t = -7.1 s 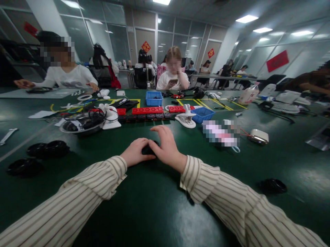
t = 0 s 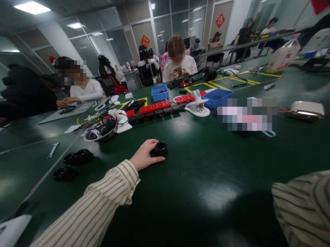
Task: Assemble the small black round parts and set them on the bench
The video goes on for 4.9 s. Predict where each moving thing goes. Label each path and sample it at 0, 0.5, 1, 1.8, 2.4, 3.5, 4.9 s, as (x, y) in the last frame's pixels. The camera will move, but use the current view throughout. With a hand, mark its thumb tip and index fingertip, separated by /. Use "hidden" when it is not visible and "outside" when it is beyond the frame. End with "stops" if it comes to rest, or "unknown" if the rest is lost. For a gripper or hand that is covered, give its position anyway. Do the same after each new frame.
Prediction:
black round locking ring: (161, 147) (162, 147) (164, 147) (160, 151) (161, 151) (166, 142) (167, 143)
black round base part: (159, 152) (160, 152) (162, 152) (158, 154) (158, 153) (164, 147) (165, 148)

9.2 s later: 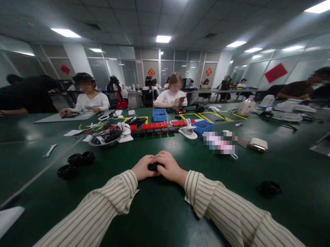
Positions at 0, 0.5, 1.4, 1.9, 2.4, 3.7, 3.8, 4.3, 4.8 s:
black round locking ring: (154, 166) (158, 163) (157, 163) (153, 158) (157, 157) (154, 162) (156, 161) (158, 154) (160, 150)
black round base part: (152, 169) (154, 168) (153, 168) (150, 161) (152, 161) (151, 164) (152, 163) (152, 159) (152, 158)
left hand: (159, 174)/(159, 164) (159, 173)/(159, 161) (158, 171)/(157, 162) (155, 166)/(157, 155) (158, 165)/(156, 158) (156, 167)/(156, 161) (156, 167)/(157, 159) (157, 163)/(155, 158) (157, 163)/(155, 157)
right hand: (157, 166)/(151, 165) (154, 165)/(155, 161) (153, 165)/(155, 160) (155, 159)/(151, 154) (153, 158)/(155, 154) (157, 165)/(152, 162) (155, 165)/(152, 158) (154, 157)/(154, 150) (160, 153)/(158, 147)

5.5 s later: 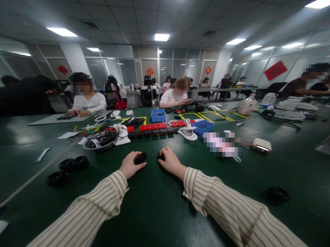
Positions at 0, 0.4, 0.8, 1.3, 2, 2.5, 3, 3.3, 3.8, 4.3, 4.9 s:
black round locking ring: (161, 157) (160, 159) (157, 161) (157, 161) (156, 161) (156, 162) (154, 163) (155, 164) (157, 164) hidden hidden
black round base part: (140, 158) (143, 159) (144, 160) (127, 158) (91, 169) (78, 172) (70, 177) stops
left hand: (145, 163)/(143, 155) (148, 163)/(144, 157) (149, 164)/(147, 155) (133, 160)/(127, 156) (100, 168)/(91, 162) (83, 173)/(72, 170) (120, 177)/(118, 164) (158, 168)/(153, 152) (158, 166)/(160, 161) (118, 162)/(121, 153) (100, 171)/(103, 162)
right hand: (160, 160)/(160, 156) (158, 162)/(158, 156) (156, 167)/(153, 158) (156, 166)/(153, 157) (156, 166)/(153, 158) (156, 166)/(153, 158) (154, 168)/(152, 160) (150, 169)/(151, 155) (162, 150)/(160, 147) (158, 152)/(157, 153) (157, 152)/(156, 154)

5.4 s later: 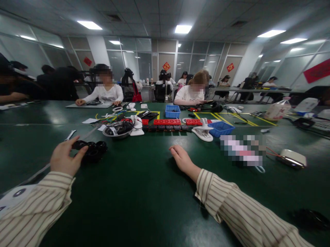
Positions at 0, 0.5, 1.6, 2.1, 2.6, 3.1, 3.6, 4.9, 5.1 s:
black round locking ring: (79, 145) (86, 152) (92, 156) stops
black round two-piece fitting: (311, 220) (311, 220) (311, 220) (269, 201) (235, 187) (208, 175) (168, 154) stops
left hand: (87, 145)/(78, 136) (97, 151)/(88, 147) (157, 188)/(161, 171) (198, 171)/(190, 155) (196, 171)/(189, 155) (194, 172)/(189, 157) (172, 159)/(170, 149) (171, 158)/(170, 154) (170, 159)/(170, 155)
right hand: (171, 149)/(169, 151) (170, 149)/(169, 154) (171, 149)/(170, 154) (239, 136)/(234, 132) unknown

